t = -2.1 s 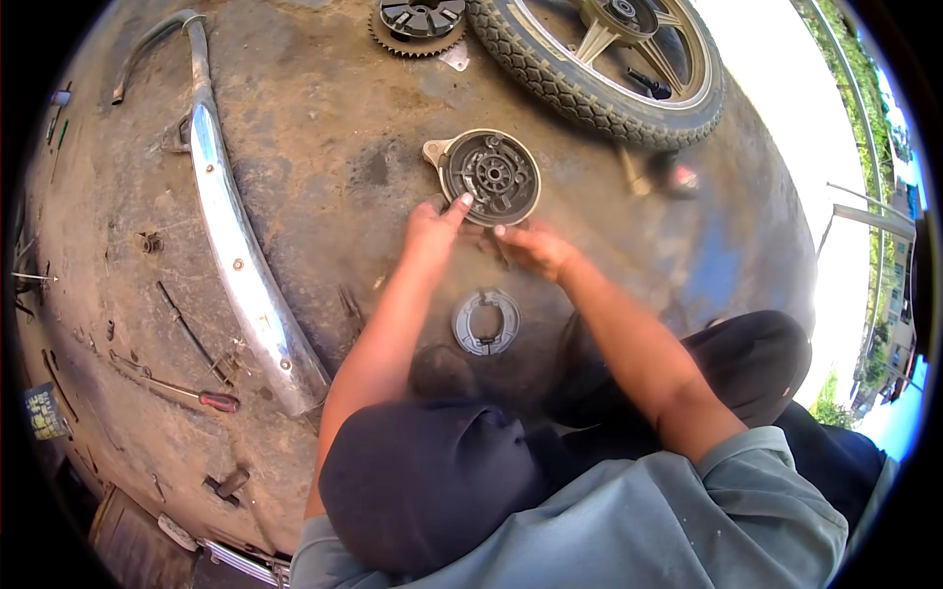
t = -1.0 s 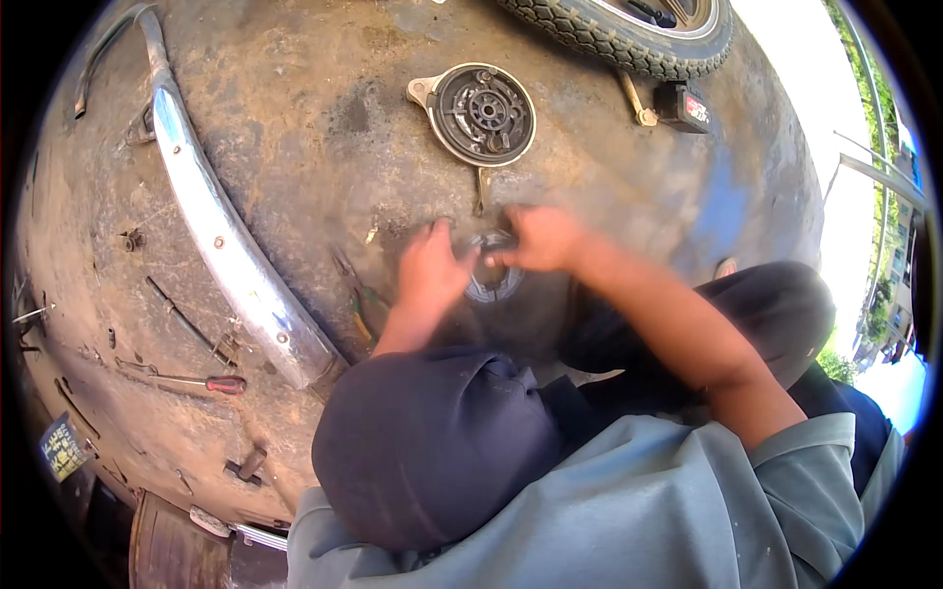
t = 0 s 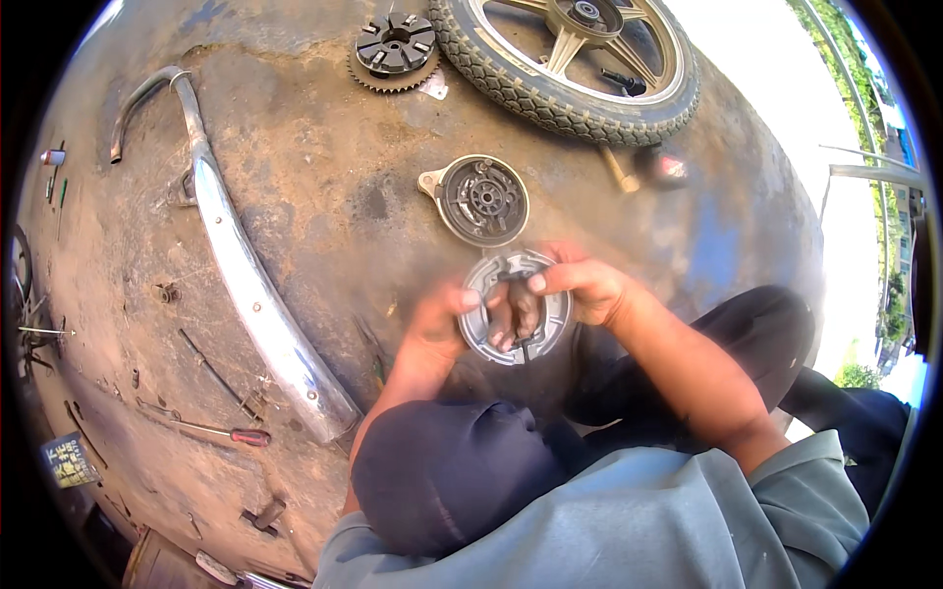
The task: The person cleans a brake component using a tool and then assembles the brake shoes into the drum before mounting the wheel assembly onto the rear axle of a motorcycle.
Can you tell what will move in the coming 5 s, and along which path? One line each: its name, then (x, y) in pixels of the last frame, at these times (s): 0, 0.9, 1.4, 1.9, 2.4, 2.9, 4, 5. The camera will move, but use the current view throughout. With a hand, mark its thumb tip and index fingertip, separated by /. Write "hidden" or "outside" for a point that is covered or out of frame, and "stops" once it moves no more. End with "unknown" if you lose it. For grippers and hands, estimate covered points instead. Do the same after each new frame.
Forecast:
silver brake shoe pair: (516, 306) (492, 180) (488, 184) (489, 186) (487, 200) stops
left hand: (471, 295)/(496, 298) (485, 181)/(489, 184) (485, 177)/(488, 179) (495, 182)/(502, 181) (470, 192)/(469, 190) (457, 200)/(446, 190) (474, 193)/(454, 177) (477, 187)/(460, 181)
right hand: (536, 275)/(507, 279) (498, 172)/(506, 166) (496, 172)/(496, 169) (494, 177)/(490, 169) (504, 183)/(498, 168) (513, 187)/(507, 170) (500, 188)/(508, 170) (498, 184)/(507, 168)

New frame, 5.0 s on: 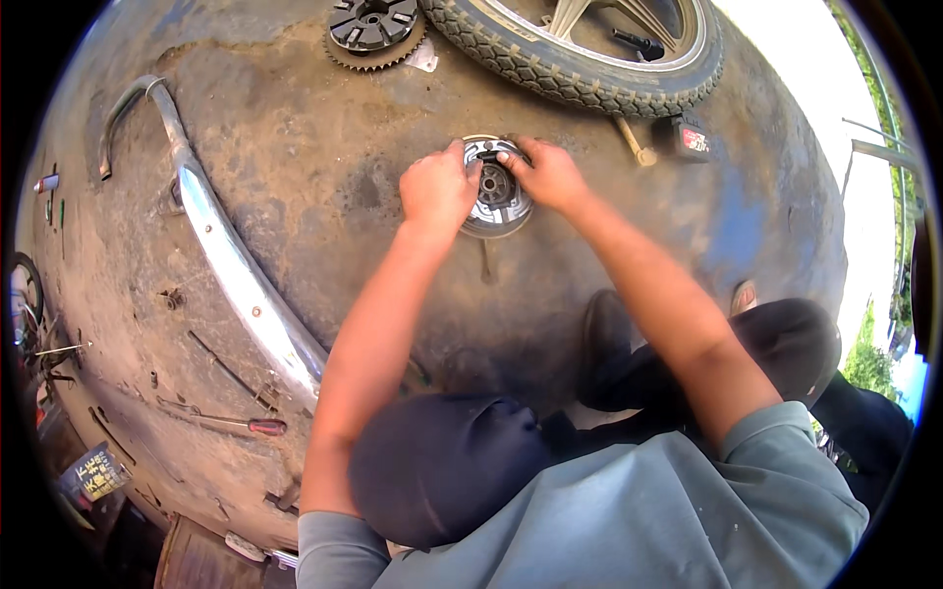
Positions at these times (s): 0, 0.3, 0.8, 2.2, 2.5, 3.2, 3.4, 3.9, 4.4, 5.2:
round brake backing plate with lever: (489, 187) (489, 187) (489, 187) (474, 196) (362, 203) hidden hidden hidden hidden outside
silver brake shoe pair: (492, 184) (493, 188) (493, 189) (475, 197) (324, 233) hidden hidden hidden hidden (97, 66)
left hand: (477, 169)/(458, 163) (478, 173)/(462, 162) (479, 182)/(455, 154) (431, 160)/(417, 166) (393, 147)/(409, 112) unknown
right hand: (500, 162)/(510, 143) (496, 167)/(511, 144) (477, 154)/(492, 134) (515, 160)/(503, 171) (428, 161)/(422, 133) (647, 339)/(596, 311) (878, 128)/(696, 217) (493, 158)/(532, 56) (475, 141)/(412, 77) (411, 235)/(410, 153)

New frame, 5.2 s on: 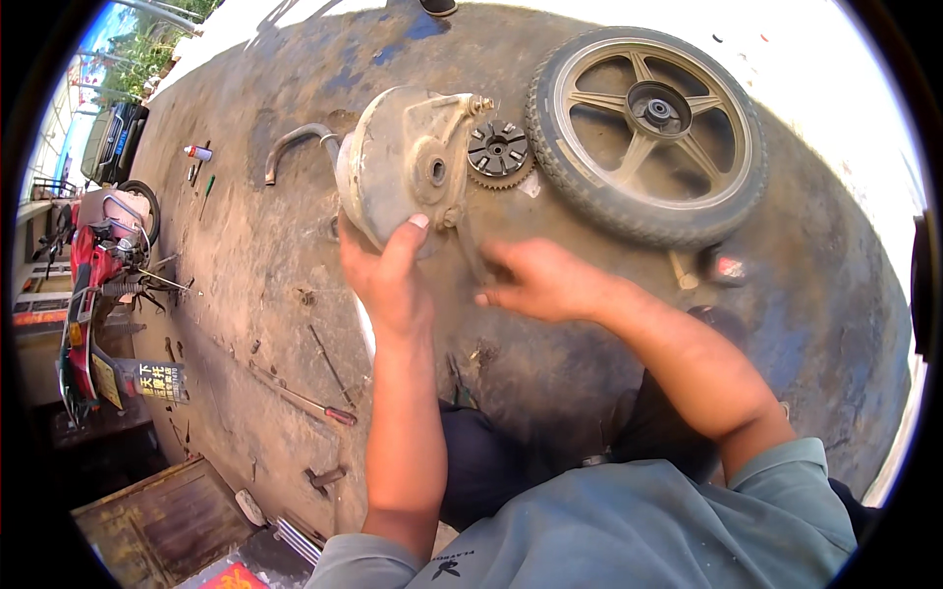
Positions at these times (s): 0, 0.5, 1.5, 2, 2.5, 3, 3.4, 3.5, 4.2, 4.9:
round brake backing plate with lever: (415, 169) (418, 178) (453, 177) (466, 167) (500, 156) (473, 188) (514, 215) (530, 199) (654, 88) (654, 106)
silver brake shoe pair: (348, 177) (371, 180) (419, 188) (420, 176) (464, 159) (435, 194) (481, 242) (492, 222) (649, 115) hidden
left hand: (414, 218)/(371, 176) (403, 197)/(394, 174) (335, 179)/(370, 168) (350, 179)/(385, 145) (439, 189)/(449, 177) (398, 180)/(417, 172) (389, 157)/(425, 153) (383, 152)/(416, 145) (416, 245)/(398, 226) (462, 260)/(442, 222)
right hand: (482, 302)/(492, 263) (499, 320)/(487, 239) (519, 213)/(529, 253) (523, 206)/(504, 248) (558, 170)/(542, 218) (543, 191)/(513, 250) (543, 240)/(516, 260) (553, 219)/(520, 223) (661, 95)/(680, 82) (660, 114)/(673, 99)

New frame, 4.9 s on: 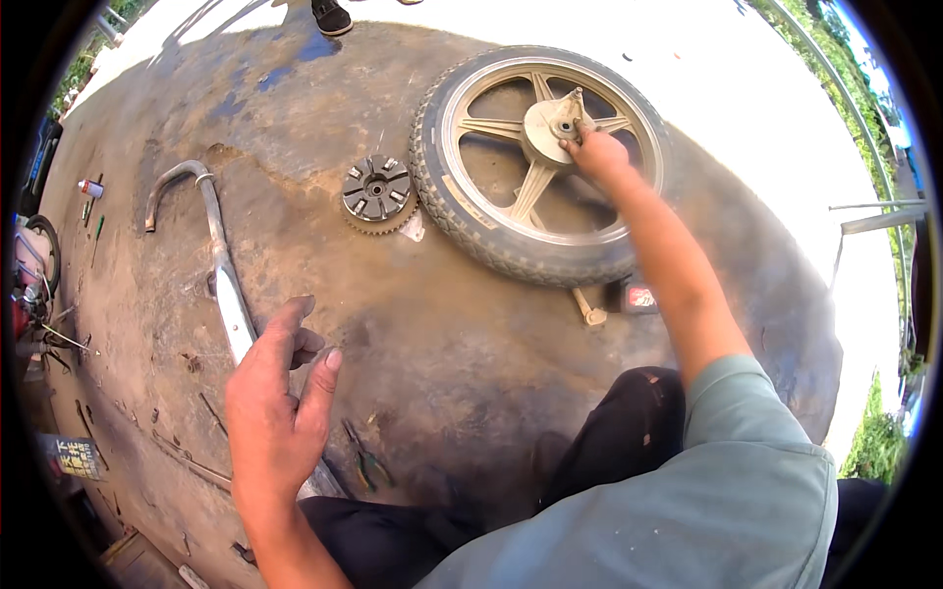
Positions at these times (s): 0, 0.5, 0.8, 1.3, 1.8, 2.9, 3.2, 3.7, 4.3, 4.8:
left hand: (331, 354)/(303, 307) (358, 384)/(339, 332) (368, 387)/(356, 337) (411, 357)/(396, 319) (750, 436)/(756, 392) (409, 333)/(402, 336) (416, 274)/(417, 283) (444, 254)/(436, 255) (507, 216)/(495, 210) (507, 219)/(492, 217)
right hand: (563, 140)/(578, 122) (565, 142)/(578, 117) (555, 142)/(578, 133) (555, 147)/(572, 132) (569, 137)/(564, 112) (581, 147)/(570, 123) (576, 153)/(576, 128) (556, 173)/(584, 152) (683, 175)/(683, 194) (685, 167)/(668, 174)

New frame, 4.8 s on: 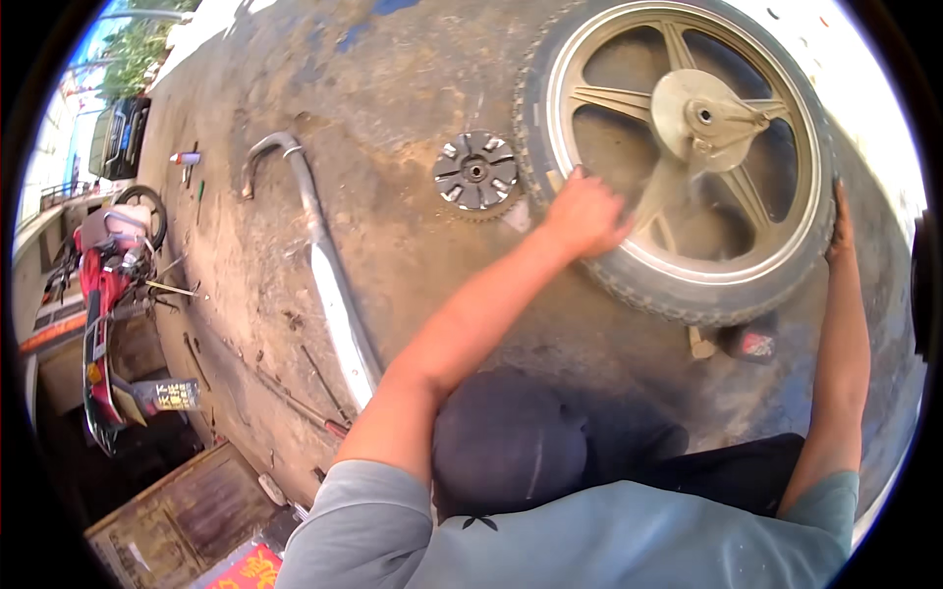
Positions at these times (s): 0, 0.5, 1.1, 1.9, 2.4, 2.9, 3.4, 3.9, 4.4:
round brake backing plate with lever: (701, 118) (710, 118) (649, 247) (567, 315) (481, 437) (451, 450) (452, 431) (440, 434) (444, 438)
five-spoke motorcycle wheel with tire: (684, 138) (705, 136) (702, 232) (642, 393) (554, 452) (526, 416) (515, 417) (487, 428) (501, 427)
left hand: (624, 219)/(607, 213) (632, 220)/(613, 217) (622, 356)/(604, 353) (580, 344)/(509, 224) (545, 450)/(471, 343) (550, 429)/(444, 369) (502, 389)/(486, 391) (515, 410)/(439, 380) (529, 420)/(420, 375)
right hand: (834, 178)/(815, 177) (856, 184)/(840, 181) unknown

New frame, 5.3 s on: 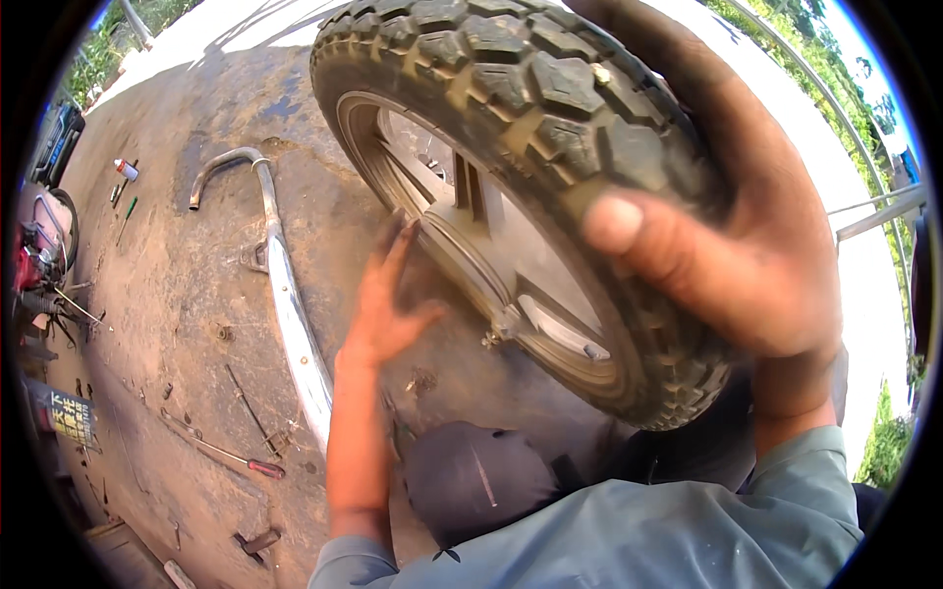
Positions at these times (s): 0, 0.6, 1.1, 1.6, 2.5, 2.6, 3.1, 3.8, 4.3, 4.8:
round brake backing plate with lever: (464, 268) (607, 197) (445, 275) hidden hidden hidden hidden hidden hidden hidden
five-spoke motorcycle wheel with tire: (523, 214) (665, 175) (488, 231) (329, 263) (285, 293) (284, 286) (281, 272) (273, 269) (279, 256) (276, 284)
sprocket hub with black rubber dampers: (404, 191) (404, 191) (404, 191) (404, 191) (404, 191) (404, 191) (410, 209) (410, 201) (388, 209) (386, 214)
left hand: (440, 301)/(399, 218) (437, 57)/(353, 60) (407, 263)/(431, 242) (308, 283)/(327, 262) (293, 265)/(271, 269) (288, 270)/(266, 275) (307, 268)/(268, 273) (305, 262)/(271, 264) (312, 251)/(275, 254) (316, 253)/(273, 256)
right hand: (660, 237)/(640, 77) (661, 111)/(582, 80) (571, 122)/(475, 137) (179, 150)/(199, 194) (308, 119)/(306, 131) (392, 103)/(386, 113) (435, 186)/(437, 189) (430, 181)/(428, 182) (422, 175)/(414, 180) (421, 177)/(410, 175)

